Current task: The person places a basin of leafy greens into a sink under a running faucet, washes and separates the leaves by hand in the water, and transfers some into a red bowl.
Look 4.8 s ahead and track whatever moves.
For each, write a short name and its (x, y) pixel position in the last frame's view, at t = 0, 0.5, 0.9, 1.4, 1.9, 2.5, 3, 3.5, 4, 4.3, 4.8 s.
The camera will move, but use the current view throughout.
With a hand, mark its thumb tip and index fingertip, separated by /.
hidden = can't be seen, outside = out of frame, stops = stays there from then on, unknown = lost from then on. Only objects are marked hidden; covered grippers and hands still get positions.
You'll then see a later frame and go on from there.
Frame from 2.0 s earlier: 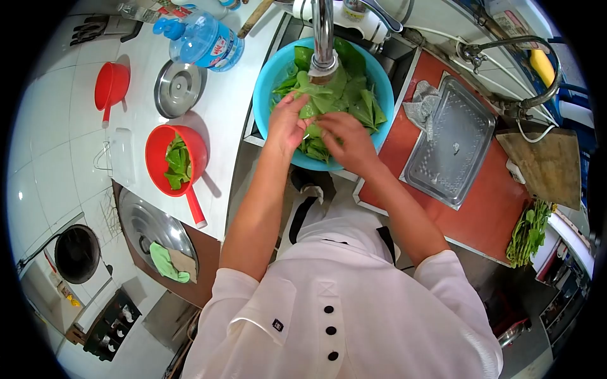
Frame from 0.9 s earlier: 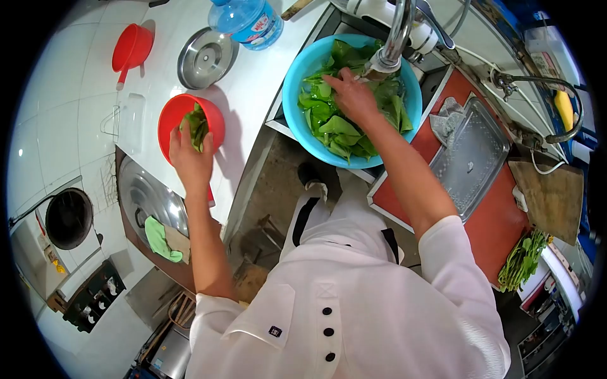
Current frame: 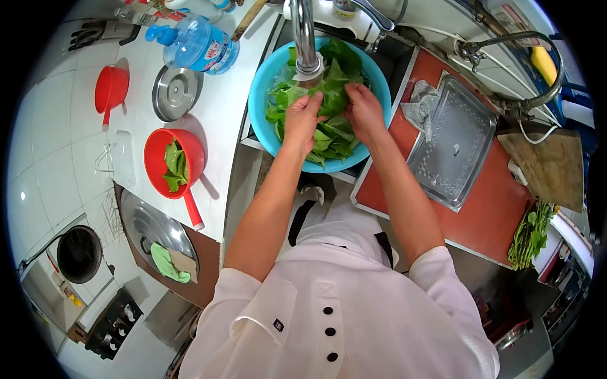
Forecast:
green leaf: (332, 93) (308, 103) (306, 98) (315, 96) (290, 97) (172, 155) (174, 165) stops
green leaf: hidden hidden hidden hidden hidden hidden (319, 97) (316, 103) (315, 112) (319, 106) (313, 111)
left hand: (317, 92)/(324, 97) (293, 94)/(297, 95) (291, 93)/(307, 92) (316, 96)/(318, 87) (270, 99)/(275, 81) (187, 159)/(164, 157) (315, 98)/(317, 98) (310, 104)/(313, 103) (307, 107)/(312, 103) (310, 104)/(312, 103) (300, 87)/(311, 83)
right hand: (346, 85)/(339, 87) (314, 81)/(312, 88) (302, 120)/(304, 96) (334, 106)/(336, 96) (344, 107)/(343, 104) (303, 95)/(301, 87) (328, 86)/(328, 93) (329, 106)/(320, 87) (319, 93)/(314, 95) (336, 75)/(327, 82) (305, 96)/(305, 86)

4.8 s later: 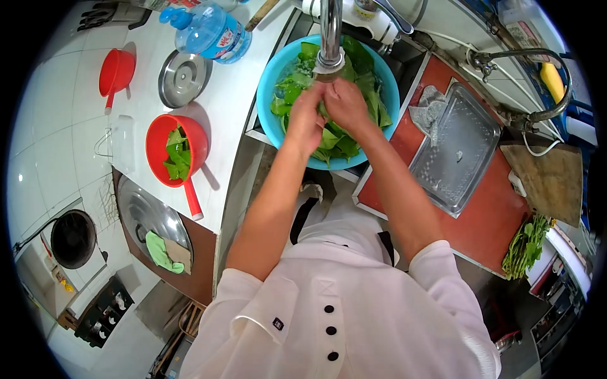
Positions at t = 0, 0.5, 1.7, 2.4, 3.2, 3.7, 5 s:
green leaf: (323, 107) (328, 94) (170, 150) (179, 144) stops
green leaf: hidden hidden hidden hidden (325, 96) (334, 110) (331, 113)
left hand: (312, 82)/(324, 78) (309, 82)/(316, 77) (168, 153)/(167, 153) (326, 120)/(318, 95) (315, 126)/(311, 110) (322, 90)/(329, 93) (322, 94)/(338, 106)
right hand: (317, 91)/(318, 81) (338, 124)/(337, 111) (344, 86)/(332, 75) (341, 102)/(332, 94) (343, 90)/(343, 86) (338, 111)/(331, 117) (373, 81)/(368, 77)

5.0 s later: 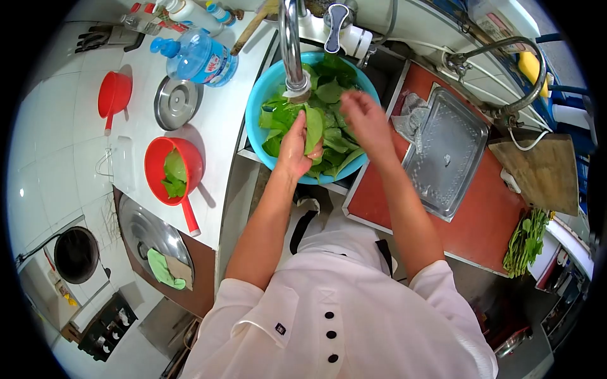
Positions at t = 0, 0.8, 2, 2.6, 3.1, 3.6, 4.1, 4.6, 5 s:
green leaf: (312, 130) (317, 132) (314, 119) (317, 110) (317, 116) (313, 114) (305, 113) (312, 118) (312, 118)
left hand: (303, 112)/(319, 122) (308, 126)/(315, 125) (317, 119)/(316, 114) (314, 115)/(320, 121) (300, 106)/(312, 117) (297, 105)/(300, 114) (297, 110)/(292, 106) (298, 111)/(308, 108) (307, 101)/(308, 110)
right hand: (348, 96)/(345, 92) (323, 113)/(319, 121) (316, 111)/(322, 124) (317, 112)/(323, 115) (315, 116)/(321, 110) (339, 60)/(352, 55) (335, 36)/(345, 13) (346, 45)/(360, 24) (312, 130)/(315, 116)

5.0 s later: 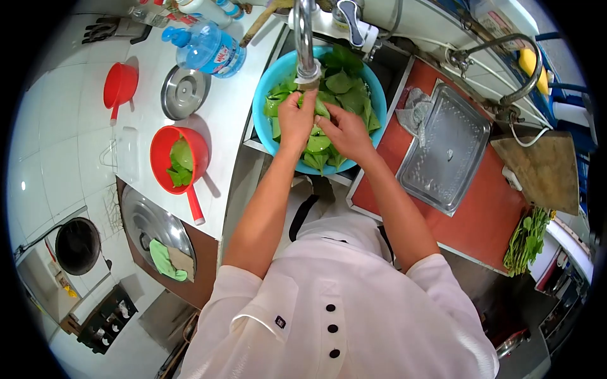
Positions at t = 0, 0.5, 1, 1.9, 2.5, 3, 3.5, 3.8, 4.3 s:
green leaf: (320, 108) (318, 102) (310, 102) (302, 101) (319, 102) (322, 101) (322, 109) (329, 101) (291, 95)
left hand: (314, 91)/(315, 100) (315, 96)/(309, 102) (299, 98)/(300, 98) (301, 92)/(311, 89) (308, 82)/(317, 78) (311, 92)/(315, 85) (314, 91)/(320, 91) (318, 96)/(322, 87) (279, 92)/(282, 82)
right hand: (319, 119)/(322, 107) (330, 101)/(328, 90) (323, 94)/(318, 93) (309, 113)/(305, 102) (338, 35)/(356, 16) (353, 61)/(360, 54) (328, 86)/(324, 86) (340, 90)/(329, 84) (350, 99)/(345, 93)

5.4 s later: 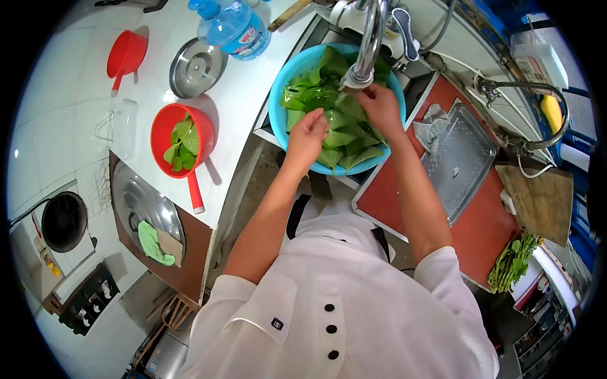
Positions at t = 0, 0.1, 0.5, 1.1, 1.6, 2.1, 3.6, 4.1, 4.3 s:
green leaf: (350, 102) (346, 102) (335, 100) (338, 104) (336, 108) (350, 101) (273, 85) (183, 136) (187, 131)
left hand: (325, 121)/(324, 110) (327, 105)/(329, 101) (329, 90)/(330, 97) (326, 97)/(331, 100) (330, 82)/(338, 82) (337, 85)/(341, 84) (249, 76)/(256, 63) (206, 137)/(192, 130) (199, 127)/(182, 123)
right hand: (356, 95)/(356, 92) (356, 86)/(351, 86) (335, 93)/(332, 82) (353, 80)/(343, 86) (330, 95)/(330, 92) (358, 112)/(361, 99) (357, 123)/(356, 118) (347, 101)/(351, 98) (362, 88)/(362, 86)

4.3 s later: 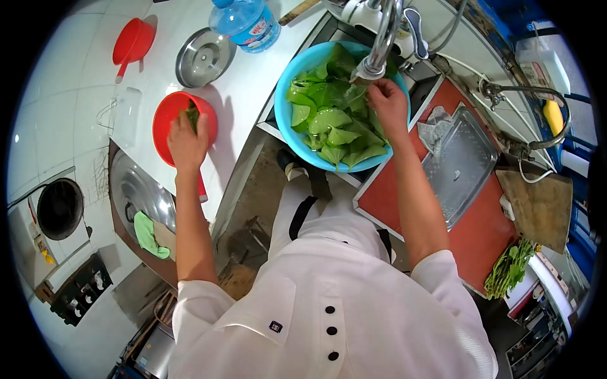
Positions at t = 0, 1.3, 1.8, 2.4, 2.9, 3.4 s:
green leaf: (192, 117) (190, 130) (190, 130) (190, 130) (190, 130) hidden
green leaf: (357, 95) (343, 98) (342, 95) (356, 98) (323, 108) (188, 119)
left hand: (204, 115)/(186, 111) (332, 94)/(331, 92) (325, 83)/(340, 87) (352, 79)/(364, 80) (296, 89)/(306, 92) (191, 123)/(186, 120)
right hand: (369, 86)/(369, 84) (362, 83)/(354, 81) (334, 118)/(333, 106) (358, 111)/(366, 87) (355, 82)/(357, 71) (374, 87)/(372, 78)

